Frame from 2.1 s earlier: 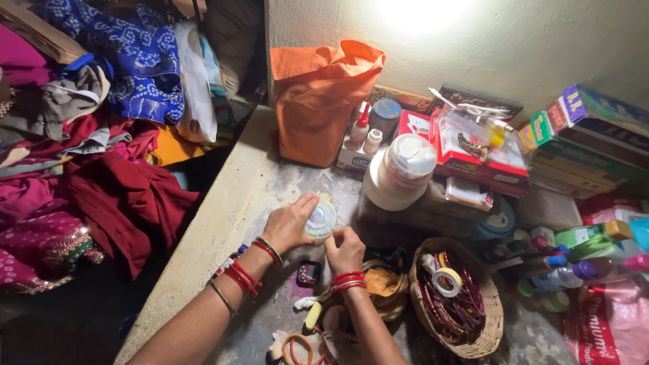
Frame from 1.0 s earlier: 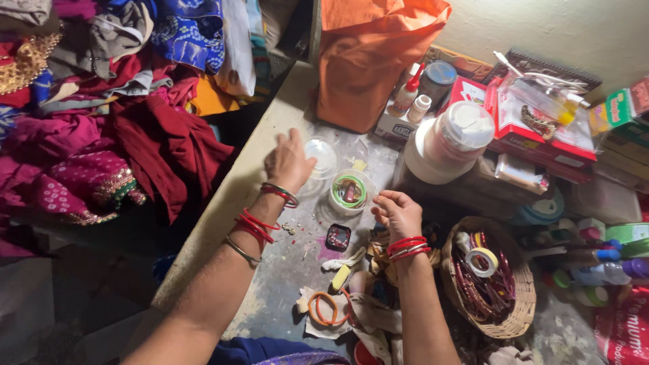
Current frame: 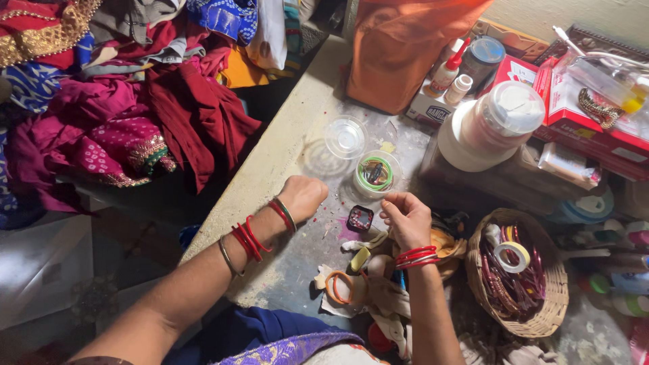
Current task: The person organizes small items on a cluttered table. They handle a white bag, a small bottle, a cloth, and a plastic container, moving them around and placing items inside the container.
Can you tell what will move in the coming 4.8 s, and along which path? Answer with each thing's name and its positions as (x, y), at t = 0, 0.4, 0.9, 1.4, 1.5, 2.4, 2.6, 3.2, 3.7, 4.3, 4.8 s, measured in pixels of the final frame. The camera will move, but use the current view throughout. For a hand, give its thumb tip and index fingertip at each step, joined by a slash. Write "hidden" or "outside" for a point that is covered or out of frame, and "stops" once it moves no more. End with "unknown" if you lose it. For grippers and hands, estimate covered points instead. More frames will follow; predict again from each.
small clear plastic tub with white packets: (509, 115) (509, 115) (509, 115) (509, 115) (509, 115) (509, 115) (509, 115) (509, 115) (519, 101) (498, 109) (480, 150)
translucent round tub lid: (515, 107) (515, 107) (515, 107) (515, 107) (515, 107) (515, 107) (515, 107) (515, 107) (523, 93) (504, 104) (483, 144)
left hand: (311, 197)/(314, 198) (313, 200)/(314, 201) (368, 214)/(369, 214) (376, 216)/(375, 220) (375, 215)/(374, 220) (382, 217)/(383, 223) (392, 208)/(394, 213) (397, 184)/(398, 180) (411, 194)/(410, 195) (428, 128)/(449, 155) (449, 98)/(508, 136)
right hand: (385, 202)/(386, 198) (395, 207)/(397, 204) (381, 218)/(374, 203) (380, 227)/(377, 221) (383, 226)/(380, 223) (392, 227)/(391, 220) (405, 209)/(406, 202) (487, 154)/(495, 151) (501, 101)/(567, 71) (521, 118)/(533, 92) (486, 180)/(519, 114)

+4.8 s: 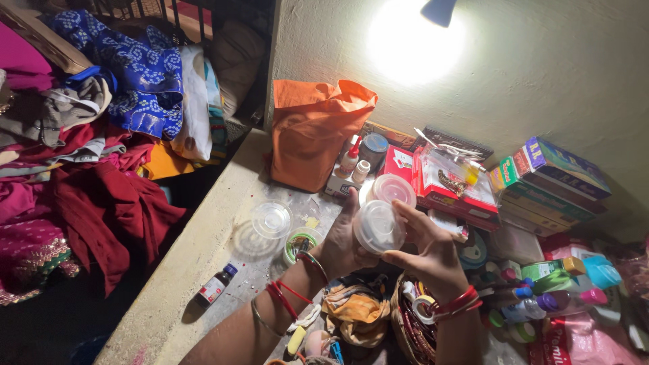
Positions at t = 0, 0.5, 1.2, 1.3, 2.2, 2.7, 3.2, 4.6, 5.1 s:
small clear plastic tub with white packets: (378, 230) (373, 237) (375, 251) (373, 252) (391, 273) (399, 269) (398, 274) (389, 270) (388, 274)
translucent round tub lid: (380, 225) (374, 233) (375, 247) (372, 249) (365, 223) (369, 218) (398, 251) (390, 260) (388, 270)
left hand: (348, 193)/(395, 218) (348, 206)/(391, 222) (348, 215)/(391, 236) (344, 217)/(390, 236) (370, 238)/(411, 255) (376, 233)/(417, 254) (374, 233)/(419, 248) (362, 240)/(400, 246) (371, 237)/(407, 257)
right hand: (383, 256)/(398, 203) (378, 257)/(394, 238) (383, 271)/(396, 271) (388, 268)/(397, 270) (415, 257)/(411, 231) (429, 289)/(421, 278) (427, 289)/(418, 277) (406, 271)/(416, 257) (397, 305)/(408, 279)

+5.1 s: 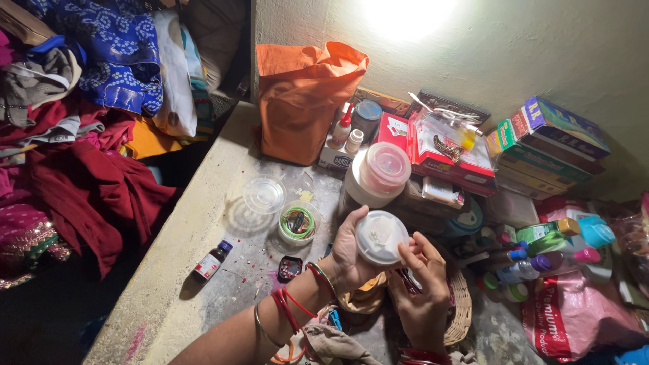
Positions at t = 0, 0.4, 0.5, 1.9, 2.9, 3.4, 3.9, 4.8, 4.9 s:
small clear plastic tub with white packets: (381, 241) (392, 255) (394, 255) (397, 181) (387, 168) stops
translucent round tub lid: (381, 237) (394, 247) (396, 247) (399, 177) (390, 162) stops
pale yellow thread spool: (293, 314) (293, 314) (293, 314) (293, 314) (293, 314) (293, 314) (293, 314) (290, 225) (289, 224)
left hand: (363, 206)/(400, 223) (383, 222)/(418, 244) (385, 222)/(419, 243) (366, 160)/(382, 163) (308, 194)/(313, 188) (257, 209)/(255, 200) (256, 248)/(257, 242) (252, 249)/(253, 244) (252, 250)/(252, 244)
right hand: (390, 271)/(401, 245) (407, 271)/(417, 255) (407, 273)/(419, 257) (387, 202)/(413, 192) (397, 241)/(410, 230) (324, 280)/(331, 264) (323, 293)/(321, 287) (293, 231)/(297, 225) (291, 228)/(296, 223)

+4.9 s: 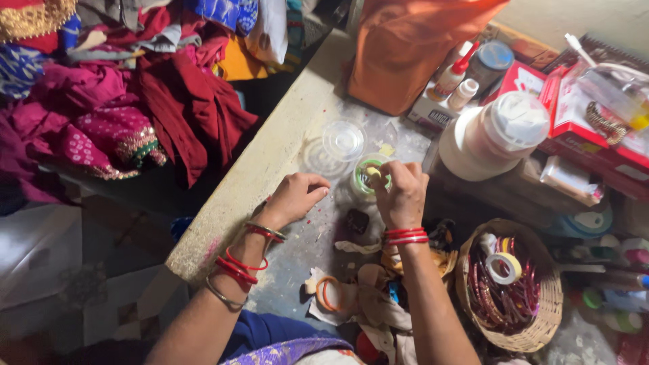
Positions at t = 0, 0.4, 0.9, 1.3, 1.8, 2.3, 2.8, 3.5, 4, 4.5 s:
pale yellow thread spool: (373, 171) (370, 185) stops
small twisted white bag: (357, 246) (357, 246) (370, 242) (390, 220) (401, 229) (415, 221) hidden hidden (414, 241) (433, 225)
left hand: (327, 189)/(328, 183) (357, 227)/(358, 221) (384, 218)/(391, 225) (394, 201)/(404, 214) (406, 212)/(416, 226) (390, 205)/(392, 208) (426, 233)/(406, 253) (420, 237)/(399, 252) (411, 212)/(415, 208) (413, 219)/(411, 222)
right hand: (374, 177)/(381, 172) (374, 241)/(376, 235) (377, 242)/(381, 237) (412, 223)/(418, 210) (408, 227)/(417, 213) (443, 237)/(443, 225) (408, 240)/(415, 238) (413, 245)/(416, 243) (432, 252)/(434, 246) (460, 249)/(463, 243)

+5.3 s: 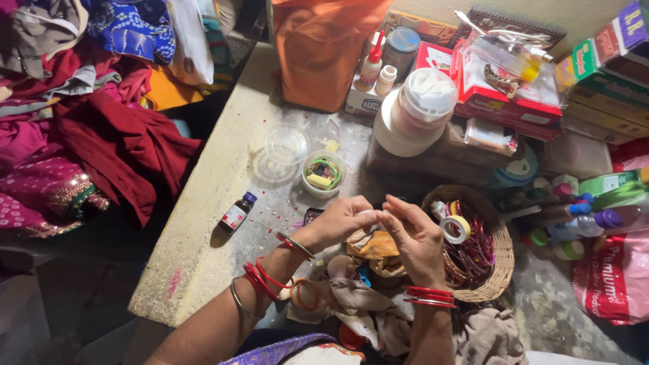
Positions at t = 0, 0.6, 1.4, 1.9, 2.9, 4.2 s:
small twisted white bag: (374, 205) (368, 205) (374, 219) (368, 226) hidden (376, 215)
left hand: (378, 213)/(375, 222) (364, 186)/(363, 204) (374, 201)/(369, 221) (377, 205)/(368, 223) (374, 202)/(367, 220) (387, 211)/(389, 198)
right hand: (383, 220)/(386, 204) (390, 223)/(392, 219) (384, 226)/(383, 212) (393, 220)/(397, 209) (375, 227)/(385, 202) (391, 228)/(388, 218)

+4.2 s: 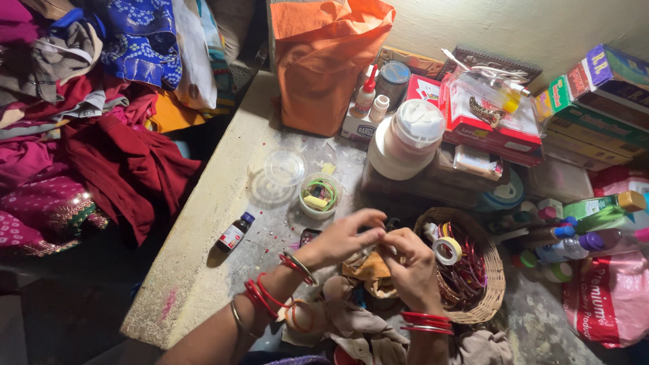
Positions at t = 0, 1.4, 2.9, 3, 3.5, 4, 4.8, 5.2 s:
clear round plastic lid: (284, 168) (284, 168) (278, 167) (280, 168) (294, 160) (298, 165) stops
small twisted white bag: (367, 235) (371, 237) (303, 184) (310, 183) (310, 183) (310, 183) (306, 181) (314, 185)
left hand: (378, 232)/(380, 220) (369, 236)/(370, 245) (293, 193)/(274, 178) (293, 188)/(272, 174) (298, 174)/(271, 148) (291, 169)/(288, 161) (282, 169)/(280, 161) (283, 169)/(282, 163)
right hand: (382, 248)/(379, 238) (376, 239)/(377, 236) (317, 218)/(313, 194) (317, 222)/(314, 195) (324, 228)/(327, 199) (328, 227)/(331, 198) (298, 208)/(304, 180) (312, 206)/(324, 184)

